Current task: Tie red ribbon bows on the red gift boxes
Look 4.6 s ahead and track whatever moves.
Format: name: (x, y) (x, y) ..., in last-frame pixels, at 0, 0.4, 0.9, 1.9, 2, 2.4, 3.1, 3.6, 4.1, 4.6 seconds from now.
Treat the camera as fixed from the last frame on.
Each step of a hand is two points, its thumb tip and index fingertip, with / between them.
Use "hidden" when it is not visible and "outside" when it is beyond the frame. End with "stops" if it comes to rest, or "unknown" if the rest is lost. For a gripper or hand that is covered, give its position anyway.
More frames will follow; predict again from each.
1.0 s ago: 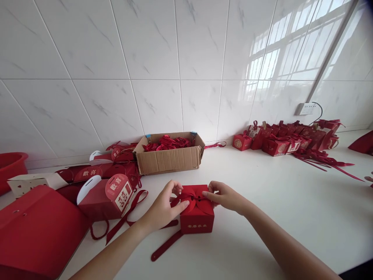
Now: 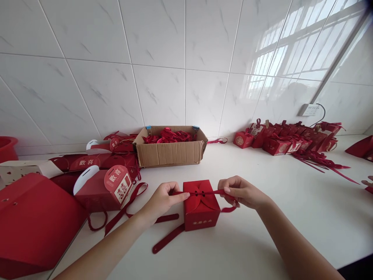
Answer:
small red cube gift box: (200, 206) (201, 207) (200, 208) (201, 209) (200, 209) (201, 211) (199, 211) (199, 213) (198, 214) (203, 217)
red satin ribbon: (201, 193) (208, 187) (202, 188) (201, 185) (199, 185) (200, 185) (199, 188) (199, 192) (200, 189) (204, 199)
left hand: (191, 193)/(176, 199) (200, 195)/(195, 183) (193, 187)/(196, 181) (203, 172)/(208, 173) (199, 163)/(198, 163) (200, 189)/(195, 192) (198, 191)/(196, 192) (194, 190)/(200, 195) (201, 195)/(201, 193) (199, 195)/(202, 197)
right hand: (224, 190)/(228, 199) (215, 186)/(213, 189) (203, 188)/(200, 192) (202, 193)/(204, 203) (202, 190)/(205, 202) (203, 187)/(204, 188) (202, 192)/(198, 190) (201, 193)/(200, 204) (203, 190)/(196, 196) (212, 184)/(208, 184)

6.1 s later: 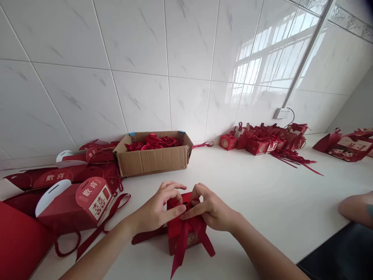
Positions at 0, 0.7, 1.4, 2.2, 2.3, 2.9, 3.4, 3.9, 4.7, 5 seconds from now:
red satin ribbon: (186, 214) (187, 209) (188, 208) (191, 208) (192, 208) (191, 209) (193, 210) (193, 211) (194, 213) (191, 208)
left hand: (185, 206)/(180, 210) (186, 201)/(177, 206) (190, 201)/(173, 205) (191, 209)/(172, 209) (191, 210)/(172, 209) (192, 205)/(172, 208) (193, 211)/(182, 214) (193, 213)/(174, 212) (193, 212)/(172, 214) (190, 204)/(171, 210)
right hand: (196, 206)/(181, 222) (197, 208)/(182, 224) (196, 201)/(198, 201) (202, 200)/(204, 200) (203, 199)/(205, 199) (198, 204)/(201, 200) (199, 205)/(213, 209) (201, 203)/(215, 207) (201, 203)/(214, 206) (201, 200)/(209, 204)

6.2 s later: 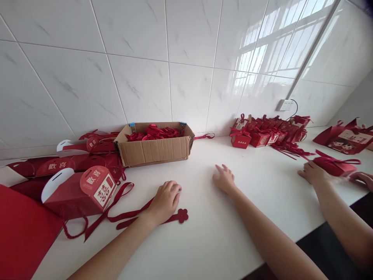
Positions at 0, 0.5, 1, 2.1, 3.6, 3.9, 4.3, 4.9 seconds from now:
tall red gift box with window: (24, 232) (24, 232) (24, 232) (180, 156) (196, 156) (190, 175) (184, 186) (183, 195)
left hand: (180, 194)/(181, 194) (178, 198)/(182, 196) (180, 203)/(182, 196) unknown
right hand: (214, 173)/(216, 164) (194, 178)/(189, 171) outside (185, 142)/(182, 130) (195, 130)/(197, 124) (182, 146)/(182, 135) (173, 158)/(172, 150) (174, 167)/(173, 159)

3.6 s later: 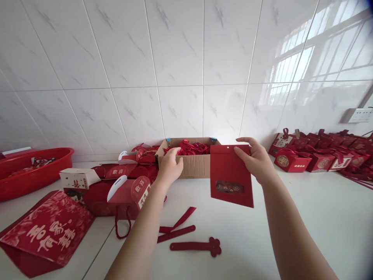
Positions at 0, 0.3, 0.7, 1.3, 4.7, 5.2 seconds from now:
tall red gift box with window: (231, 175) (223, 194) (216, 205) (216, 216) (216, 224) (215, 223)
left hand: (183, 157)/(183, 147) (182, 165)/(187, 155) (177, 168)/(186, 167) (174, 165)/(175, 159) (209, 175)/(208, 174) (207, 173)/(208, 169)
right hand: (233, 148)/(234, 141) (217, 163)/(217, 151) (207, 174)/(206, 166) (208, 184)/(206, 175) (209, 198)/(203, 183) (209, 198)/(202, 184)

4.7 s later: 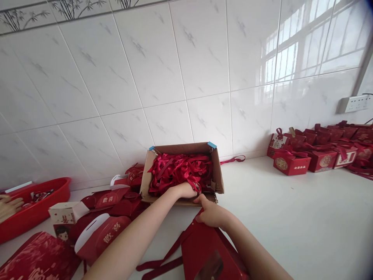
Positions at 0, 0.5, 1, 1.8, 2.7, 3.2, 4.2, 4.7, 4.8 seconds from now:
tall red gift box with window: (211, 253) (210, 252) (212, 253) (212, 252) (212, 236) (209, 203) (204, 208) stops
red strap with flower end: hidden hidden hidden hidden (144, 191) (144, 201) (224, 183) (221, 179) (224, 186)
small gold fastener pin: hidden hidden hidden hidden hidden hidden outside (218, 272) (217, 270)
right hand: (200, 222)/(194, 204) (200, 222)/(194, 204) (200, 221)/(195, 203) (200, 219)/(195, 202) (205, 197)/(201, 181) (214, 181)/(211, 174) (215, 176)/(212, 172) (232, 174)/(217, 170) (233, 173)/(219, 169)

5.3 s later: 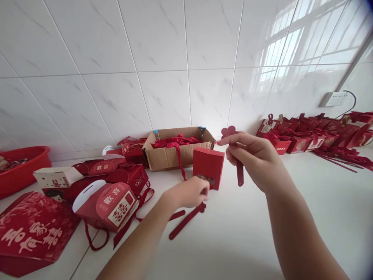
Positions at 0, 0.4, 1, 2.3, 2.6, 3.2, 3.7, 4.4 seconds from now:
red strap with flower end: (236, 154) (212, 163) (217, 158) (217, 156) (216, 153) (199, 158) (199, 162) (193, 164)
small gold fastener pin: (203, 198) (191, 171) (192, 168) hidden (189, 159) (196, 165) (194, 167) (190, 169)
left hand: (206, 199)/(205, 201) (191, 176)/(195, 171) (194, 174)/(192, 180) (195, 167)/(196, 185) (192, 167)/(196, 178) (194, 171)/(199, 178) (193, 170)/(183, 181) (191, 169)/(186, 160)
right hand: (229, 147)/(219, 147) (197, 169)/(195, 174) (202, 168)/(198, 172) (205, 165)/(198, 169) (217, 158)/(219, 144) (205, 167)/(190, 157) (201, 168)/(188, 161) (200, 169)/(185, 163)

